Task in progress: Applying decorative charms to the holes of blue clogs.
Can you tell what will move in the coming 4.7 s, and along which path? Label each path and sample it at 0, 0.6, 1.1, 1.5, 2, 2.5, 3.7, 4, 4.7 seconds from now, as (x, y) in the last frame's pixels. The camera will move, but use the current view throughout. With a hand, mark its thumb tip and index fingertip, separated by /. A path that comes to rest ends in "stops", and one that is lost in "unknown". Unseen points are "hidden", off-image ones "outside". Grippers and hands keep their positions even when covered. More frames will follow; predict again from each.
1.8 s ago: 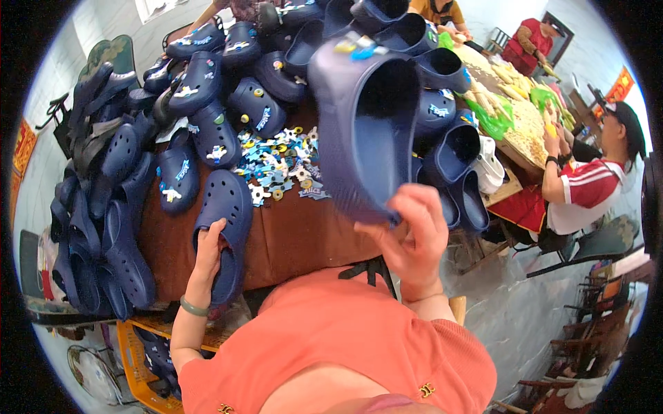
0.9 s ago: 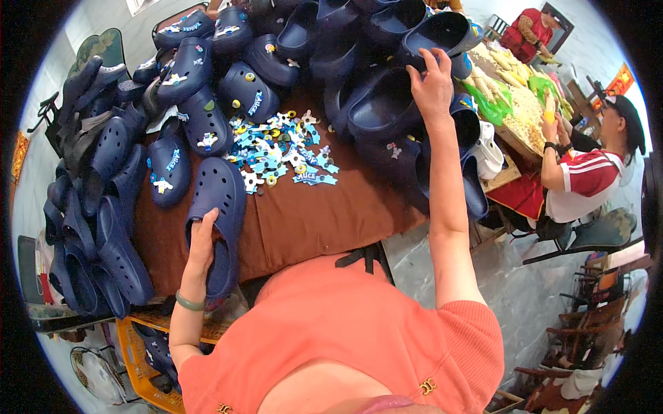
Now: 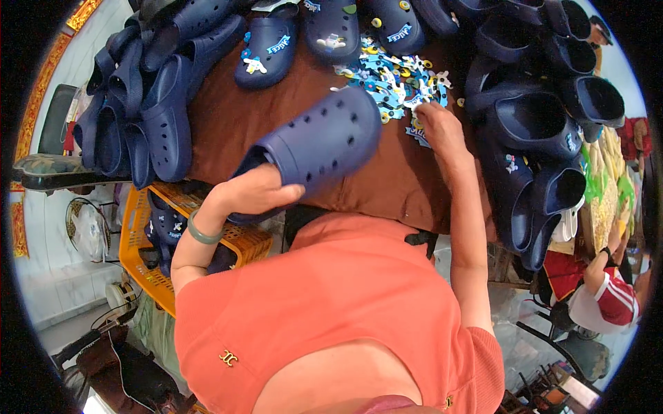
navy clog: (309, 150) (335, 157) (331, 156) (331, 156) (328, 154) (326, 154) (332, 160) (331, 159) (333, 150)
large white bunny charm: hidden hidden (400, 149) (395, 150) (396, 147) (404, 130) (403, 154) (400, 150) (386, 141)
left hand: (296, 192)/(316, 163) (351, 136)/(365, 143) (355, 136)/(369, 143) (355, 139)/(368, 144) (352, 137)/(367, 140) (355, 137)/(368, 141) (351, 185)/(371, 160) (349, 173)/(369, 152) (335, 156)/(349, 147)
right hand: (421, 114)/(417, 107) (408, 102)/(405, 90) (398, 157)/(407, 142) (396, 156)/(403, 144) (405, 156)/(406, 140) (399, 144)/(410, 128) (394, 164)/(400, 115) (391, 155)/(399, 115) (386, 143)/(399, 115)

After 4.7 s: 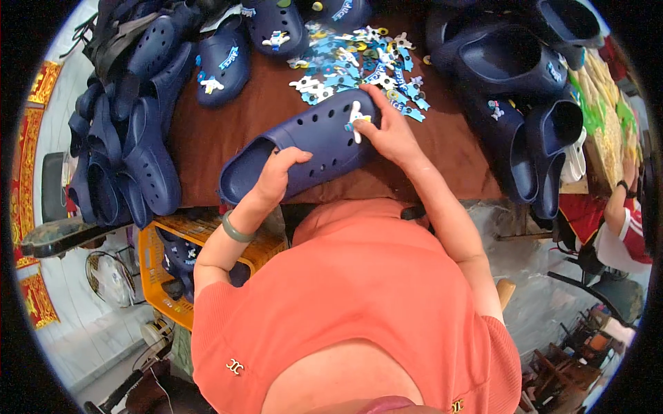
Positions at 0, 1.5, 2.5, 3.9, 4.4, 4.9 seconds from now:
large white bunny charm: (355, 120) (359, 118) (366, 106) (370, 109) (371, 107) (370, 104)
small lilac-white character charm: hidden hidden hidden (395, 114) (334, 157) (333, 156)
left hand: (304, 150)/(318, 137) (299, 119)/(325, 121) (305, 115)/(322, 117) (321, 136)/(329, 159) (326, 143)/(329, 160) (333, 161)/(331, 153)
right hand: (356, 123)/(362, 90) (361, 150)/(355, 142) (364, 166)/(347, 145) (395, 119)/(395, 108) (340, 159)/(344, 152) (336, 157)/(345, 148)

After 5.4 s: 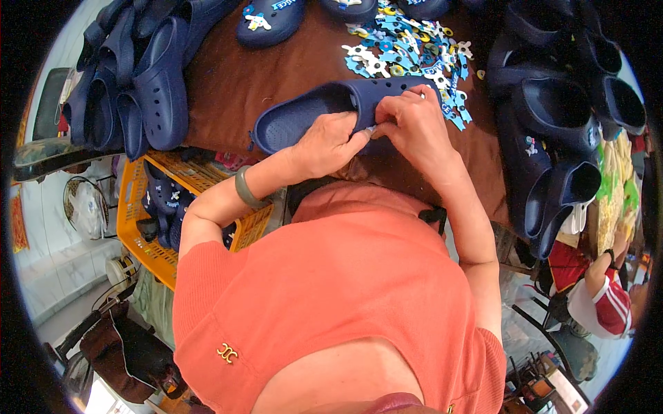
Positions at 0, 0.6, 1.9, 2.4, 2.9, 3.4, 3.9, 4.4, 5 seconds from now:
navy clog: (347, 116) (348, 114) (349, 132) (352, 136) (354, 142) (352, 146) stops
large white bunny charm: (428, 96) (427, 95) (425, 135) (428, 146) (431, 157) (430, 166) (429, 168) (430, 159) (430, 169)
pale square charm: hidden hidden (381, 157) (383, 169) (384, 178) (383, 183) (381, 185) (382, 179) (382, 186)
small lilac-white character charm: (371, 130) (371, 133) (356, 152) (357, 169) (357, 181) (356, 188) (357, 191) (357, 183) (356, 192)
left hand: (366, 134)/(362, 129) (362, 131)/(362, 130) (365, 92)/(382, 108) (355, 127)/(377, 125) (350, 155)/(386, 133) (344, 175)/(385, 139) (346, 181)/(390, 146) (350, 165)/(387, 139) (349, 183)/(389, 147)
right hand: (377, 127)/(384, 119) (385, 137)/(384, 134) (446, 80)/(451, 71) (439, 85)/(444, 71) (438, 88)/(443, 72) (406, 77)/(403, 56) (428, 88)/(426, 74) (433, 92)/(430, 77) (392, 74)/(380, 55)

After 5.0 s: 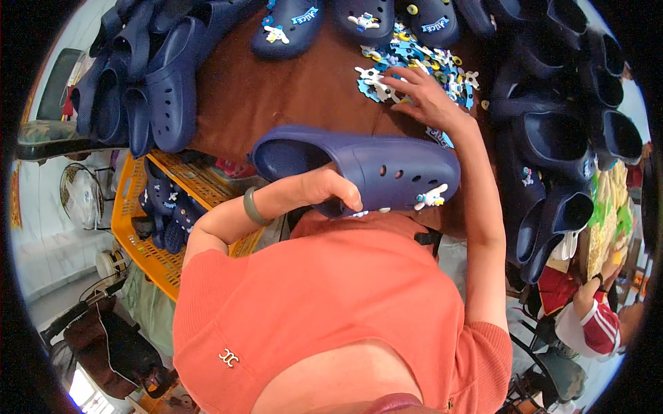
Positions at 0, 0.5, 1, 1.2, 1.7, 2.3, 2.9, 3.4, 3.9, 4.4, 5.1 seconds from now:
large white bunny charm: (431, 197) (430, 198) (431, 196) (431, 194) (426, 181) (425, 173) stops
pale square charm: (384, 210) (384, 210) (384, 209) (385, 208) (387, 195) (389, 185) (389, 186) (388, 192) (388, 192) (389, 186) (389, 187)
small lilac-white character charm: (359, 214) (359, 216) (360, 213) (360, 212) (363, 195) (367, 181) (368, 182) (367, 188) (367, 188) (368, 181) (368, 182)
round yellow charm: hidden (407, 108) (407, 108) (407, 114) (426, 161) (420, 148) (426, 148) (414, 145) (417, 154) stops
left hand: (355, 206)/(393, 173) (355, 209)/(393, 183) (356, 204)/(395, 176) (355, 201)/(393, 174) (368, 161)/(395, 153) (371, 139)/(387, 144) (374, 141)/(392, 146) (375, 147)/(383, 155) (374, 150)/(388, 159) (378, 140)/(385, 152) (380, 136)/(388, 149)
right hand: (400, 100)/(390, 81) (428, 89)/(424, 79) (427, 115)/(426, 107) (414, 116)/(410, 105) (428, 168)/(432, 151) (424, 155)/(428, 142) (435, 154)/(433, 139) (433, 160)/(421, 147) (425, 156)/(420, 146) (420, 150)/(422, 141) (418, 154)/(424, 145)

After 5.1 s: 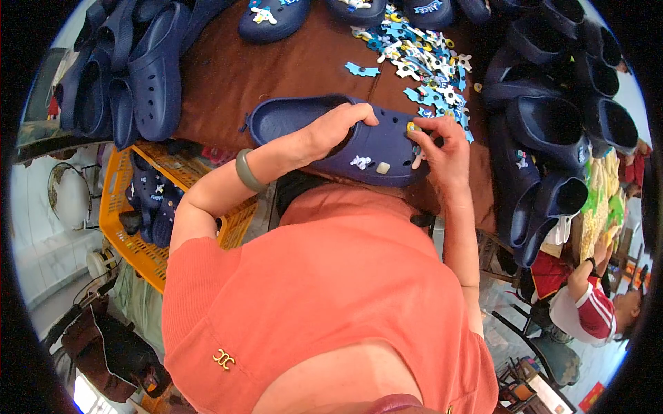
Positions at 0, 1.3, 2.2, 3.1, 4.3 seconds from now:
navy clog: (345, 140) hidden (345, 139) (349, 135) (329, 132)
large white bunny charm: (420, 155) hidden (422, 154) hidden (402, 156)
pale square charm: (382, 168) hidden (383, 169) (384, 168) (355, 162)
small lilac-white character charm: (360, 162) hidden (360, 163) (361, 162) (334, 148)
round yellow charm: (411, 128) hidden (415, 129) hidden (394, 131)
small yellow charm: hidden hidden (406, 107) (381, 109) (364, 105)
right hand: (411, 135)/(417, 125) (436, 89)/(435, 77) (414, 115)/(415, 105) (387, 138)/(379, 110) (442, 141)/(443, 133)

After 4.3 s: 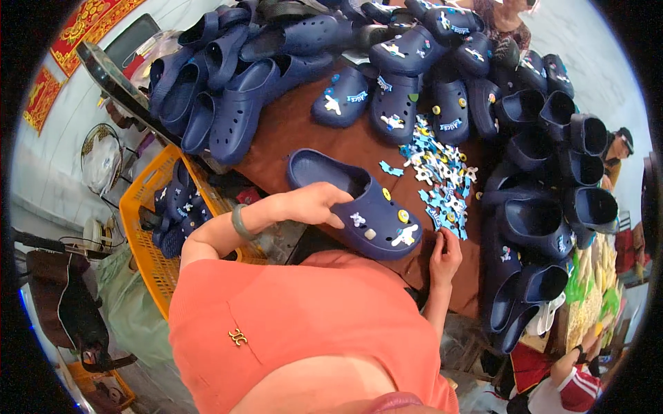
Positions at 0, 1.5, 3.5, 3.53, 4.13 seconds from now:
navy clog: (240, 112) (244, 114) (355, 212) (357, 210) (373, 212)
left hand: (343, 225)/(351, 212) (254, 99)/(242, 83) (345, 183)/(351, 191) (349, 182)/(356, 191) (396, 197)/(404, 208)
right hand: (441, 235)/(443, 229) (437, 233)/(437, 229) (410, 201)/(403, 185) (416, 206)/(409, 191) (465, 211)/(470, 206)

